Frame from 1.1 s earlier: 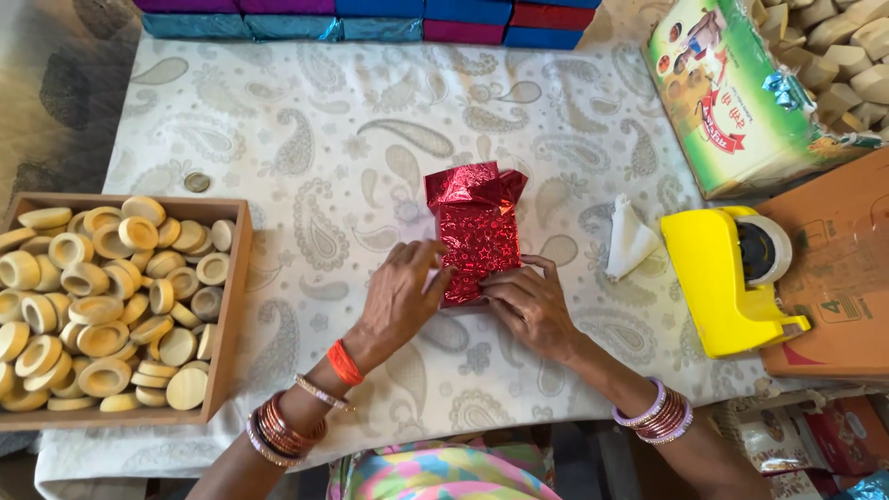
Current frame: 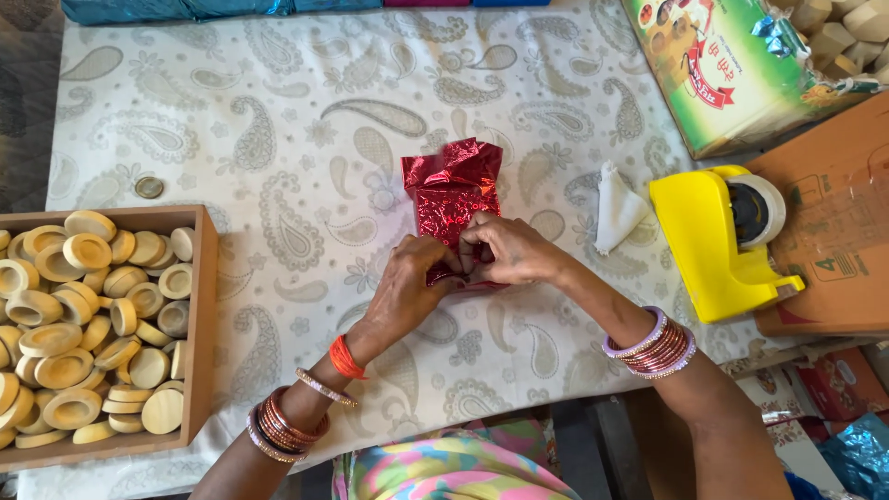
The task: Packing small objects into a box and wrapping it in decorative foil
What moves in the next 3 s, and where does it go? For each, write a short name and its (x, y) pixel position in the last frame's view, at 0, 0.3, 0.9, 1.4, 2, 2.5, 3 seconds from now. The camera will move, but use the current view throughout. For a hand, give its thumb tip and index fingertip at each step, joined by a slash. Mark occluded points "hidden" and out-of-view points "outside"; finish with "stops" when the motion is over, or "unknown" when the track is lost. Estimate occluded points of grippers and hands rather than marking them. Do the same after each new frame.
box wrapped in red foil: (456, 219) (457, 216) (461, 223) (475, 221) stops
left hand: (458, 284)/(450, 270) (452, 279)/(444, 232) (460, 283)/(419, 202) (465, 288)/(420, 202) (464, 288)/(428, 210) stops
right hand: (475, 285)/(478, 268) (474, 279)/(472, 266) (708, 293)/(708, 275) (843, 320)/(847, 289) (814, 303)/(815, 291) (825, 303)/(819, 294) (833, 297)/(832, 287)

